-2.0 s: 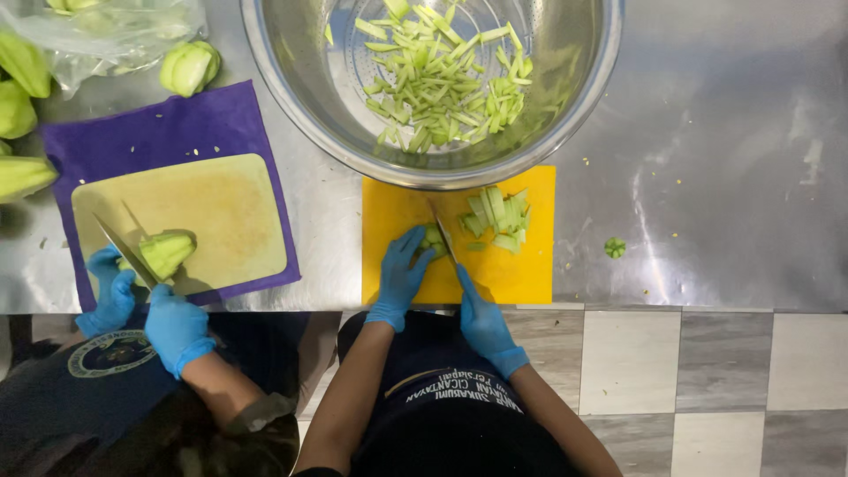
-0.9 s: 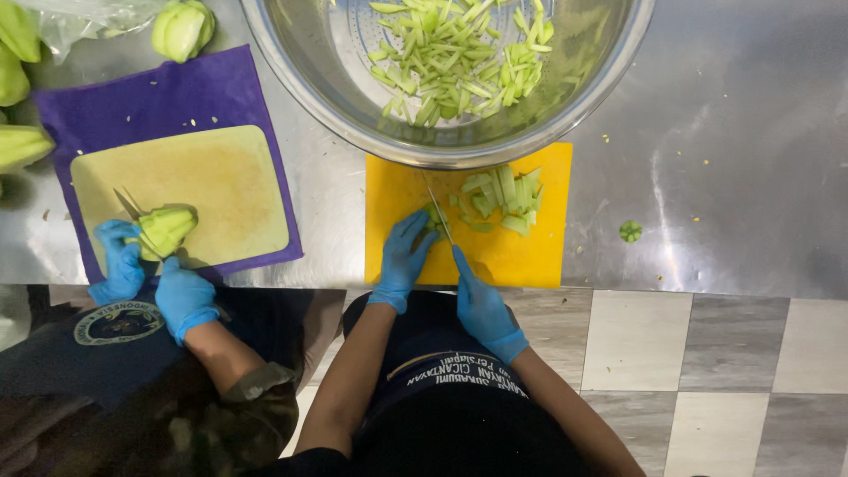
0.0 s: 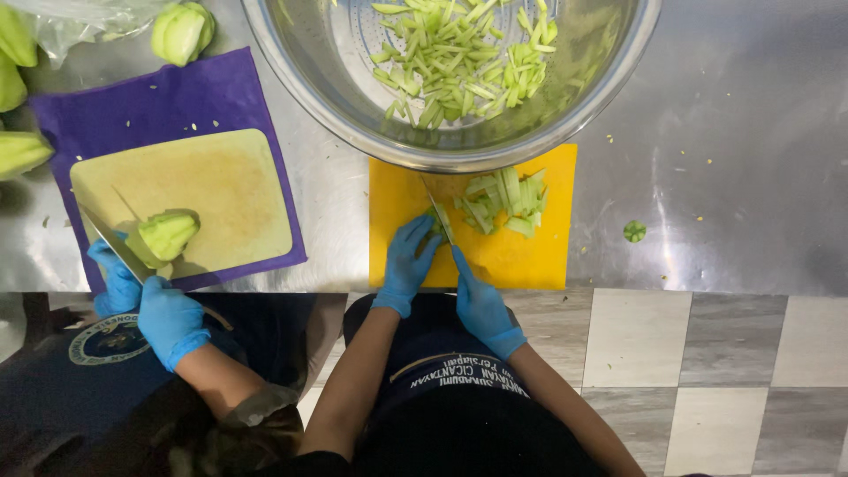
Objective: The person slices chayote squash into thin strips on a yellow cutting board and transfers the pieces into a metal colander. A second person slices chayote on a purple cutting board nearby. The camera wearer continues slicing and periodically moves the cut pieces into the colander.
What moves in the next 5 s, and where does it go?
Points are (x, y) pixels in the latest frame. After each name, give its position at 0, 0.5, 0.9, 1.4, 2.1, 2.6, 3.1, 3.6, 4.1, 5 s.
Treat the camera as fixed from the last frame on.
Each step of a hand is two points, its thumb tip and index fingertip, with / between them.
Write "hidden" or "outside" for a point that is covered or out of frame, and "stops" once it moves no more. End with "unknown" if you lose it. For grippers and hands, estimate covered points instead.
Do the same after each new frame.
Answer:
kitchen knife: (447, 229) (447, 234) (444, 233) (441, 235) (439, 238) (440, 238) (443, 234) (467, 233) (490, 241) (471, 245)
left hand: (439, 238)/(430, 218) (437, 238)/(430, 219) (439, 238)/(430, 220) (439, 241)/(429, 221) (433, 238)/(430, 228) (433, 240)/(421, 225) (414, 234)/(403, 230) (276, 296)/(296, 277) (190, 396)/(275, 336) (439, 240)/(423, 222)
right hand: (463, 280)/(458, 248) (464, 290)/(460, 258) (462, 288)/(456, 255) (461, 276)/(458, 244) (464, 294)/(452, 265) (461, 292)/(455, 259) (464, 288)/(462, 256) (473, 280)/(471, 261) (527, 301)/(519, 288) (498, 277)/(507, 266)

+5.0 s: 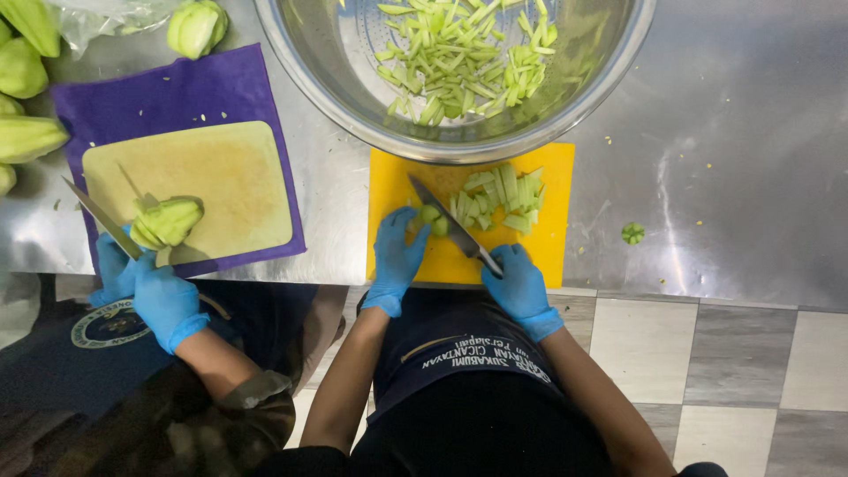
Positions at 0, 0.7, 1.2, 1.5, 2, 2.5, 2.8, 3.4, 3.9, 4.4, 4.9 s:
kitchen knife: (460, 235) (435, 231) (435, 240) (445, 231) (431, 232) (427, 228) (428, 228) (463, 219) (428, 227) stops
right hand: (485, 266)/(495, 257) (447, 281)/(447, 250) (446, 281)/(446, 249) (457, 285)/(456, 250) (444, 287)/(442, 253) (441, 283)/(437, 249) (442, 282)/(440, 250) (465, 270)/(468, 239) (444, 278)/(441, 246) (440, 279)/(437, 246) (439, 269)/(435, 238)

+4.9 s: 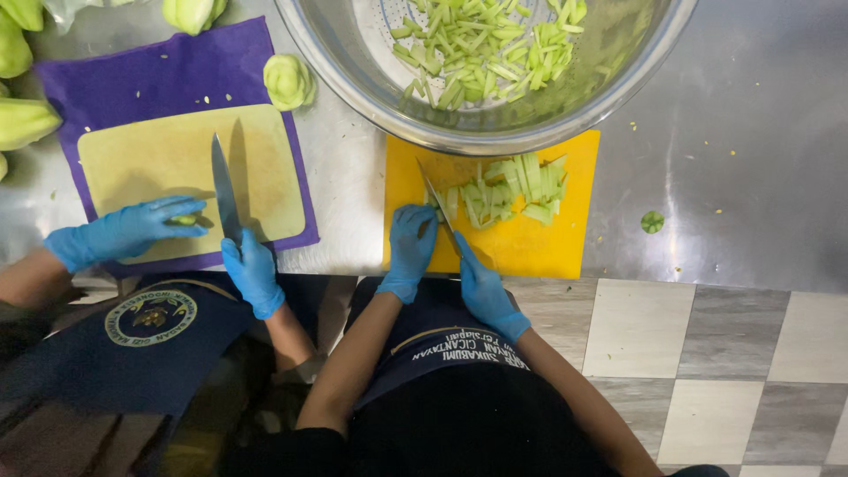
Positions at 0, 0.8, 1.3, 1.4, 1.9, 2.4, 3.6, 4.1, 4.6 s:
kitchen knife: (445, 216) (516, 219) (556, 226) (560, 216) (574, 220) (571, 217) (509, 209) (480, 192) (502, 211)
pile of chayote strips: (514, 189) (532, 190) (529, 179) (534, 183) (535, 175) (536, 166) (531, 177) stops
thick sliced chayote chunk: (289, 82) (289, 82) (289, 82) (289, 82) (289, 82) (289, 82) hidden (301, 67) (327, 106)
left hand: (436, 216)/(432, 207) (488, 209)/(479, 193) (530, 211)/(533, 196) (533, 210)/(532, 188) (567, 216)/(556, 208) (553, 201)/(547, 201) (316, 87)/outside (301, 87)/(306, 34) (345, 122)/(325, 75)
right hand: (461, 265)/(458, 233) (533, 265)/(527, 234) (584, 264)/(569, 242) (580, 260)/(573, 231) (573, 244)/(566, 233) (568, 241)/(557, 222) (532, 247)/(524, 218) (489, 227)/(488, 195) (518, 255)/(515, 223)

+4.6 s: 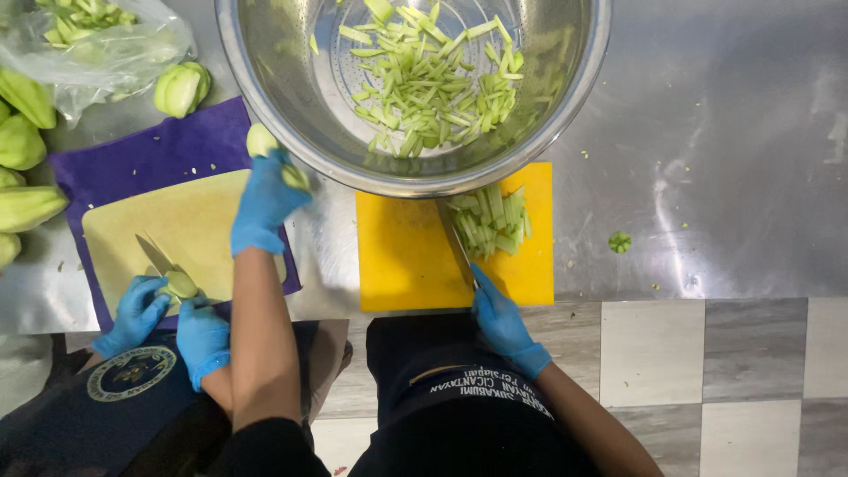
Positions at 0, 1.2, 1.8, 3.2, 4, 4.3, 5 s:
kitchen knife: (461, 254) (453, 262) (448, 254) (449, 253) (434, 263) (432, 263) (426, 262)
thick sliced chayote chunk: (293, 178) (425, 257) (427, 255) (423, 255) stops
left hand: (310, 189)/(289, 152) (432, 276)/(421, 239) (442, 267)/(418, 235) (432, 268)/(418, 244) (424, 269)/(411, 251) stops
right hand: (480, 295)/(476, 264) (474, 301)/(467, 272) (468, 289)/(460, 261) (472, 299)/(463, 267) (458, 308)/(448, 277) stops

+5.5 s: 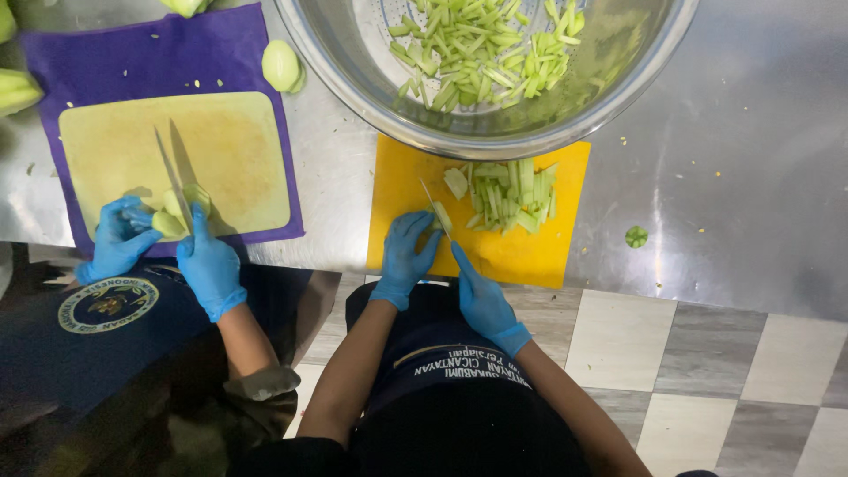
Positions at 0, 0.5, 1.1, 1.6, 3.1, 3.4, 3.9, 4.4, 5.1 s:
kitchen knife: (443, 225) (446, 228) (439, 227) (458, 225) (462, 223) (442, 230) (476, 228) (433, 234) (431, 234)
left hand: (438, 234)/(430, 216) (435, 232)/(427, 216) (429, 229)/(426, 222) (427, 230)/(425, 223) (425, 230)/(421, 225) (424, 229)/(414, 221) (450, 212)/(446, 200) (422, 227)/(415, 222) (422, 229)/(419, 227)
right hand: (461, 278)/(456, 244) (464, 281)/(461, 246) (455, 281)/(451, 246) (467, 272)/(468, 241) (467, 269)/(468, 239) (452, 283)/(453, 250) (480, 280)/(483, 248) (447, 287)/(445, 255) (446, 287)/(444, 254)

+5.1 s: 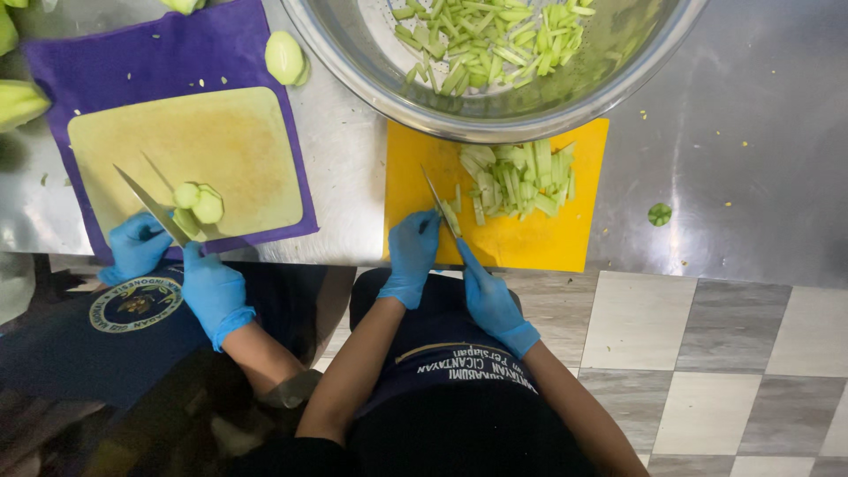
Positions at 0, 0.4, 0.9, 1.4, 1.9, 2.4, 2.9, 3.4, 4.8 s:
kitchen knife: (448, 220) (482, 210) (523, 212) (546, 219) (461, 221) (477, 215) (477, 211) (467, 218) (472, 208)
oval chayote slices: (285, 58) (285, 58) (285, 58) (285, 58) (289, 67) (294, 77) (433, 210) stops
left hand: (438, 216)/(434, 214) (442, 211)/(438, 209) (489, 213)/(482, 198) (437, 176)/(427, 160) (304, 49)/(277, 5) (318, 81)/(283, 52) (441, 232)/(427, 192) (449, 228)/(429, 185) (436, 219)/(422, 197)
right hand: (466, 274)/(462, 240) (491, 260)/(489, 229) (540, 268)/(538, 232) (569, 277)/(560, 245) (492, 264)/(479, 237) (499, 259)/(493, 232) (499, 256)/(489, 228) (488, 264)/(481, 231) (490, 258)/(486, 224)

